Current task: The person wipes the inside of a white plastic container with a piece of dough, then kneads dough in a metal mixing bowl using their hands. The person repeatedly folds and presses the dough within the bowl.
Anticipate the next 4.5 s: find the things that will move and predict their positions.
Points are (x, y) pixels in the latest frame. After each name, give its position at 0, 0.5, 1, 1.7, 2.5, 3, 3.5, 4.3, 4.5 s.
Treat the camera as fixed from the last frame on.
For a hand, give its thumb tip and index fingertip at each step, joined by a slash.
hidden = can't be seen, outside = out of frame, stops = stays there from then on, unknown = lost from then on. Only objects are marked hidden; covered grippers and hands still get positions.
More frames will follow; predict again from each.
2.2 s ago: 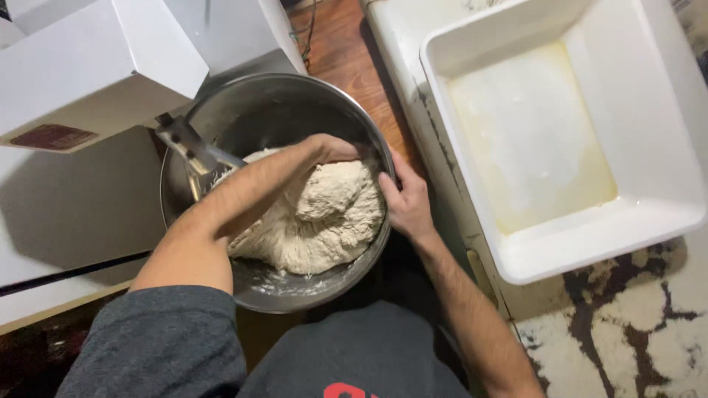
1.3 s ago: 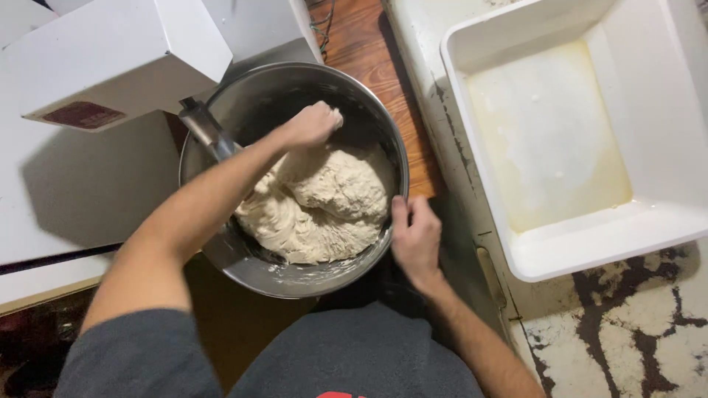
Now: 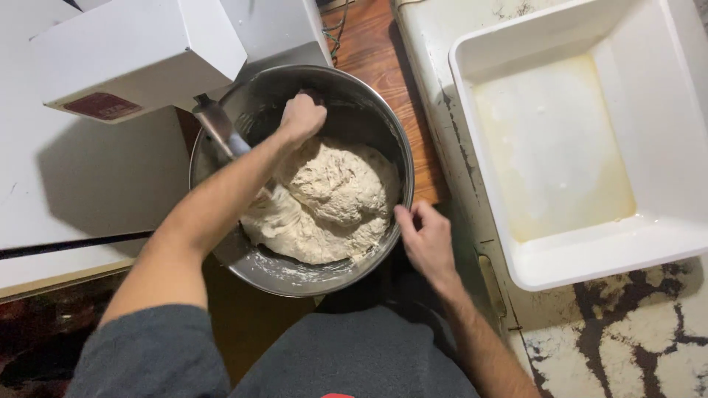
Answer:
left hand: (325, 109)/(316, 112) (386, 162)/(379, 170) (339, 216)/(346, 183) (381, 154)/(369, 164) (337, 141)/(333, 113) (389, 152)/(382, 151) (331, 236)/(347, 219) (369, 132)/(363, 140) (374, 165)/(361, 171)
right hand: (398, 208)/(406, 221) (404, 183)/(412, 189) (404, 156)/(418, 168) (397, 212)/(407, 211) (411, 175)/(420, 183) (405, 192)/(415, 193) (406, 154)/(419, 162) (399, 196)/(405, 210) (403, 170)/(410, 181)

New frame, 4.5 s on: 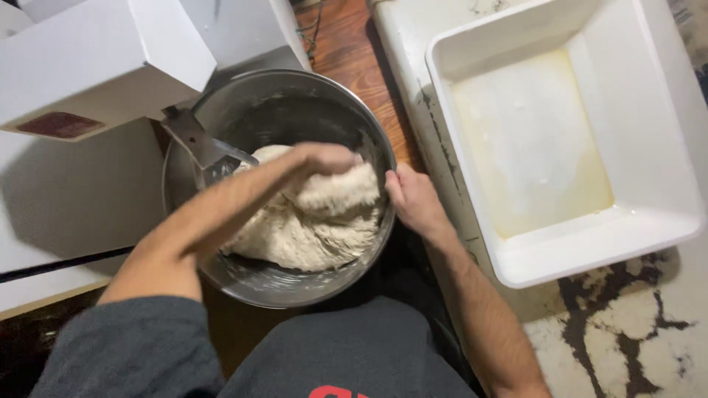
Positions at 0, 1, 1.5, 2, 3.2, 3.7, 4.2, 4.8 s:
ball of dough: (308, 210) (312, 207) (302, 208) (317, 194) (314, 197) (303, 210) (301, 206) (318, 209)
left hand: (359, 165)/(347, 172) (374, 149)/(357, 154) (324, 229)/(304, 202) (292, 124)/(289, 129) (319, 108)/(313, 115) (348, 224)/(342, 216) (322, 211)/(319, 180) (385, 160)/(384, 165)
right hand: (388, 171)/(396, 181) (388, 194)/(395, 196) (388, 149)/(405, 157) (390, 191)/(398, 202) (389, 211)/(396, 225) (392, 163)/(404, 178) (397, 152)/(407, 164) (392, 180)/(398, 196)

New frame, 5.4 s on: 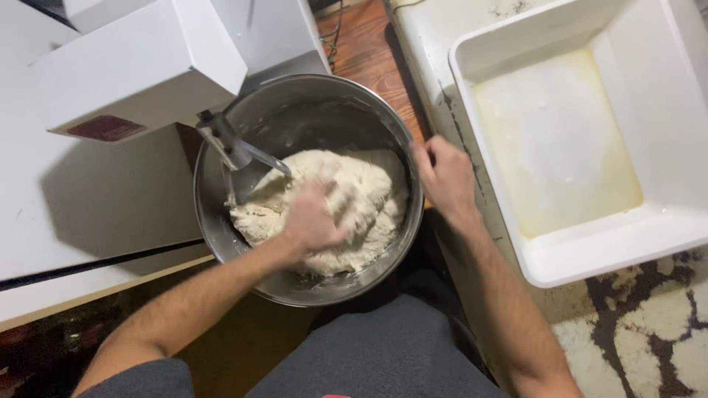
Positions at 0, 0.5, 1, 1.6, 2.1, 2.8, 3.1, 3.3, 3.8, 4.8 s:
left hand: (345, 219)/(336, 194) (396, 145)/(390, 154) (365, 267)/(378, 235) (385, 136)/(381, 137) (366, 259)/(388, 230) (366, 139)/(362, 135) (386, 195)/(377, 198) (361, 262)/(357, 243) (345, 147)/(346, 140) (357, 227)/(364, 213)
right hand: (410, 145)/(424, 162) (411, 195)/(414, 211) (400, 129)/(414, 145) (407, 204)/(410, 223) (397, 139)/(415, 154) (407, 214)/(408, 229) (409, 186)/(414, 202) (406, 158)/(415, 170) (407, 215)/(420, 235) (413, 171)/(429, 179)

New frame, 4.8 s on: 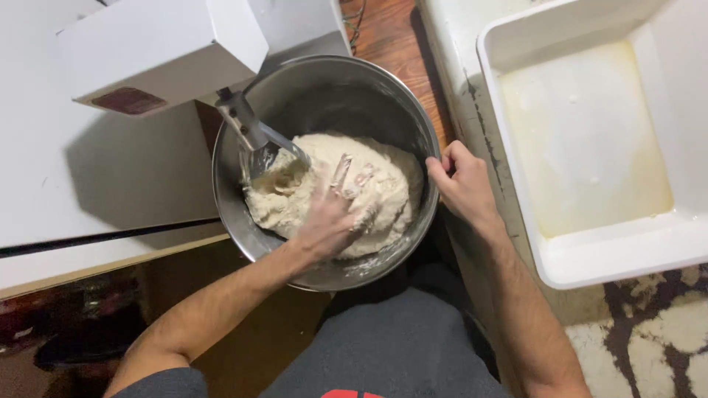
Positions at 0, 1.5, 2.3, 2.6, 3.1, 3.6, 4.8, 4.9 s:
ball of dough: (332, 195) (346, 173) (327, 192) (311, 193) (311, 193) (311, 193) (337, 178) (331, 176)
left hand: (369, 212)/(377, 198) (374, 167)/(372, 169) (370, 197)/(393, 144) (268, 127)/(305, 109) (279, 159)/(319, 125) (265, 180)/(297, 131) (199, 242)/(221, 187) (193, 235)/(218, 185)
right hand: (430, 158)/(446, 168) (431, 217)/(438, 226) (453, 217)/(463, 224) (439, 212)/(448, 216) (351, 229)/(343, 221) (340, 241)/(339, 237) (366, 220)/(381, 210) (375, 208)/(388, 193)

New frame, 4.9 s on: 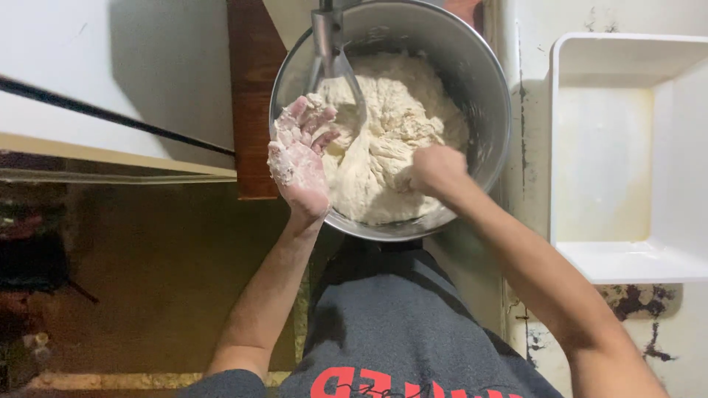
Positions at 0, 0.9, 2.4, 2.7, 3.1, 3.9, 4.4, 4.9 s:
ball of dough: (382, 138) (394, 138) (371, 140) (372, 148) (382, 162) (386, 154) (373, 163) (383, 153)
metal mixing bowl: (391, 121) (391, 121) (391, 121) (391, 121) (387, 135) (390, 126) stops
left hand: (268, 148)/(299, 105) (331, 87)/(383, 90) (415, 172)/(416, 168) (406, 130)/(400, 127) (438, 90)/(427, 104) (405, 189)/(438, 142) (456, 105)/(433, 111) (425, 189)/(448, 161)
right hand: (411, 182)/(424, 172) (489, 190)/(507, 170) (487, 213)/(514, 187) (482, 208)/(529, 187) (477, 175)/(527, 148) (495, 118)/(552, 79) (483, 152)/(525, 122) (488, 111)/(525, 68)

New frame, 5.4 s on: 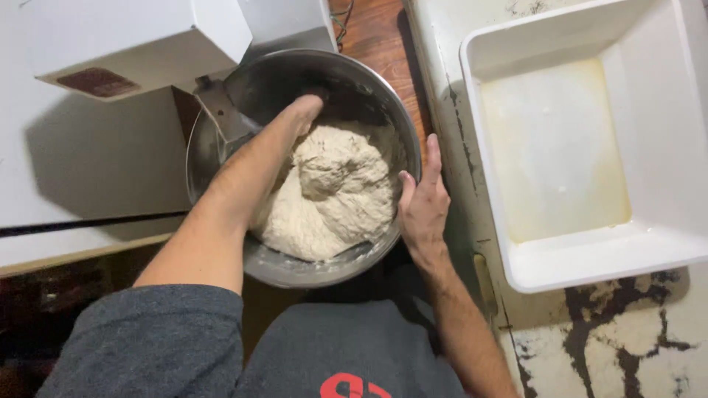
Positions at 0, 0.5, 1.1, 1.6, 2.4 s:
ball of dough: (326, 192) (313, 205) (318, 202) stops
metal mixing bowl: (304, 168) (298, 179) (305, 174) (291, 178) (302, 175)
left hand: (328, 120)/(325, 125) (371, 241)/(359, 230) (339, 149)/(331, 123) (393, 134)/(378, 134) (321, 185)/(318, 137)
right hand: (400, 175)/(430, 138) (396, 145)/(413, 101) (394, 174)/(434, 145) (387, 187)/(419, 147) (394, 146)/(432, 106)

